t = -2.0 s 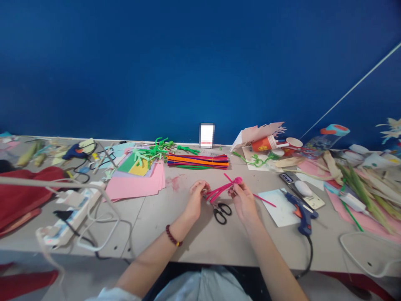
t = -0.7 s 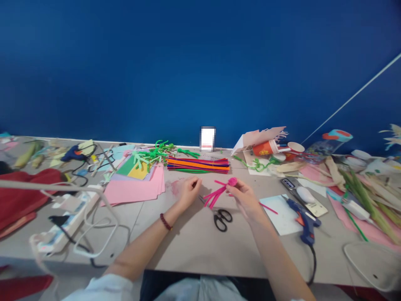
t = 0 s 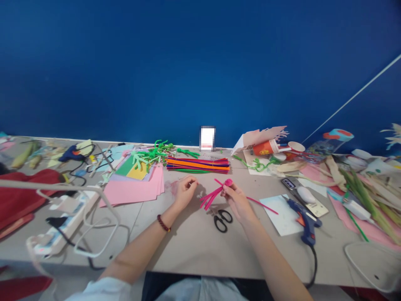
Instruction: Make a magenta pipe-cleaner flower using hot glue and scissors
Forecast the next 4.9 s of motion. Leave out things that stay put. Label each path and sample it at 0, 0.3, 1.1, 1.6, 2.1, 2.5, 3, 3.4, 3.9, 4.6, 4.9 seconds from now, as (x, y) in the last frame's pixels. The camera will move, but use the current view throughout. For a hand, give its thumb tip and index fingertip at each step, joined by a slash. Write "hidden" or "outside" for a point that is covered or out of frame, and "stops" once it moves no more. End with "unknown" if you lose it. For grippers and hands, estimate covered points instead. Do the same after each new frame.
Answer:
magenta pipe-cleaner flower: (219, 190) (220, 190) (219, 190) (218, 190) (208, 207) stops
left hand: (197, 183)/(198, 186) (195, 184)/(198, 185) (200, 180)/(200, 179) (201, 182)/(203, 182) (203, 183)/(203, 184) (207, 189)/(207, 189) (209, 191)/(208, 192) (209, 192)/(208, 188) (211, 199)/(209, 189) (207, 192)/(207, 188) (209, 194)/(208, 191)
right hand: (224, 186)/(225, 186) (224, 186)/(225, 186) (223, 186)/(225, 187) (223, 186)/(224, 188) (211, 198)/(211, 201) (213, 192)/(209, 191) (214, 192)/(211, 193) (215, 194)/(210, 193) (211, 196)/(210, 199) (228, 187)/(224, 184) (212, 197)/(212, 196)

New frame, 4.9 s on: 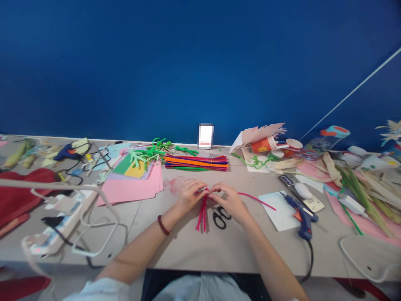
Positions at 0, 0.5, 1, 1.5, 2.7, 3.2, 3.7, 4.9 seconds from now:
magenta pipe-cleaner flower: (204, 202) (205, 203) (205, 203) (204, 204) (204, 203) (212, 211) (208, 201) (219, 197)
left hand: (208, 192)/(207, 188) (208, 193)/(207, 189) (203, 187)/(202, 183) (202, 183)/(202, 183) (195, 176)/(194, 176) (196, 178)/(195, 178) (196, 181)/(195, 180) (199, 179)/(199, 180)
right hand: (211, 194)/(211, 193) (210, 195)/(211, 196) (215, 193)/(216, 196) (220, 185)/(216, 184) (203, 192)/(205, 187) (210, 194)/(209, 192) (215, 189)/(215, 186) (224, 184)/(224, 180)

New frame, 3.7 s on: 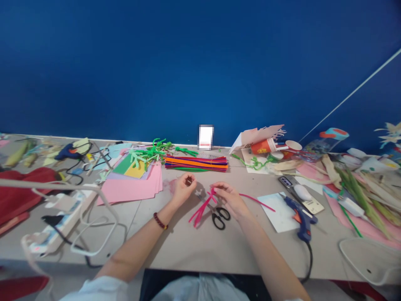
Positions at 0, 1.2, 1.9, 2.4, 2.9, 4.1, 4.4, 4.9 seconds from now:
magenta pipe-cleaner flower: (207, 201) (218, 198) (216, 199) (210, 188) (204, 182) (189, 179) (187, 179) (183, 178)
left hand: (196, 181)/(194, 181) (199, 179)/(199, 180) (197, 179)/(194, 182) (200, 181)/(199, 181) (205, 185)/(205, 182) (191, 178)/(188, 185) (190, 177)/(187, 185) (183, 173)/(185, 181)
right hand: (215, 190)/(215, 187) (224, 185)/(224, 181) (221, 186)/(222, 181) (214, 173)/(214, 171) (205, 168)/(204, 166) (197, 179)/(193, 176) (206, 171)/(206, 171) (230, 155)/(228, 162)

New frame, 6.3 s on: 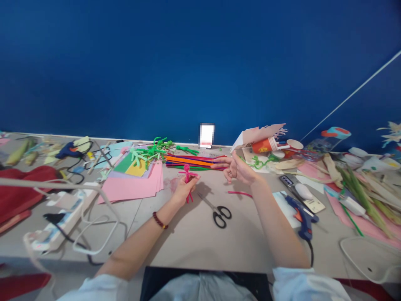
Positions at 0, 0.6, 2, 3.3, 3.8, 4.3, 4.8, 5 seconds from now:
left hand: (200, 177)/(197, 177) (204, 180)/(201, 181) (197, 176)/(203, 176) (188, 176)/(200, 168) (189, 173)/(196, 170) (193, 175)/(197, 173) (198, 178)/(202, 176) (195, 178)/(201, 175)
right hand: (231, 151)/(213, 162) (218, 158)/(200, 173) (230, 150)/(211, 155) (214, 172)/(213, 173) (236, 160)/(239, 171) (234, 159)/(231, 150) (245, 151)/(217, 152) (241, 153)/(214, 159)

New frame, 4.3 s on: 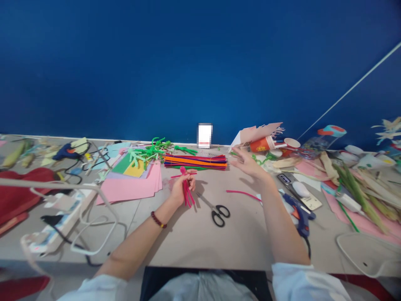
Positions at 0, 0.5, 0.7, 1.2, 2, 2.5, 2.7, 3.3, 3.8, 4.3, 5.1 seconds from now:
magenta pipe-cleaner flower: (185, 182) (187, 185) (186, 185) (186, 185) (191, 180) (189, 180) (190, 180) (195, 179) (193, 170) (193, 182) (190, 178)
left hand: (191, 175)/(195, 173) (197, 178)/(200, 175) (194, 178)/(199, 175) (189, 178)/(200, 170) (194, 173)/(192, 176) (193, 173)/(191, 176) (193, 174)/(191, 176) (195, 175)/(197, 175) (193, 174)/(185, 175) (197, 176)/(196, 176) (193, 172)/(192, 174)
right hand: (232, 158)/(229, 149) (242, 150)/(215, 152) (239, 153)/(212, 159) (210, 174)/(208, 172) (204, 172)/(204, 176) (204, 176)/(204, 178) (205, 175)/(205, 177) (208, 172)/(206, 174) (201, 174)/(201, 173) stops

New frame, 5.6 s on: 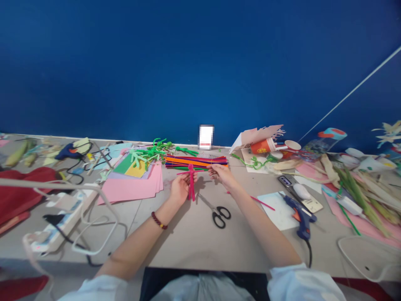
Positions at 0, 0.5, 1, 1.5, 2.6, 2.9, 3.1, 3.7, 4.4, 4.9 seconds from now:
magenta pipe-cleaner flower: (192, 178) (193, 178) (194, 179) (195, 179) (193, 182) (192, 182) (191, 182) (196, 179) (196, 179) (201, 175)
left hand: (188, 176)/(191, 172) (186, 177)/(193, 173) (192, 177)/(196, 174) (197, 176)/(196, 175) (197, 176)/(196, 176) (197, 175)/(195, 176) (196, 175)/(194, 176) (197, 177)/(197, 175) (198, 177)/(198, 176) (192, 176)/(197, 173)
right hand: (211, 166)/(208, 168) (207, 168)/(206, 171) (206, 169)/(206, 172) (208, 167)/(206, 170) (203, 175)/(199, 177) (200, 174)/(199, 176) (200, 174)/(198, 177) (202, 172)/(202, 173) (199, 176)/(198, 175) (202, 182)/(197, 180)

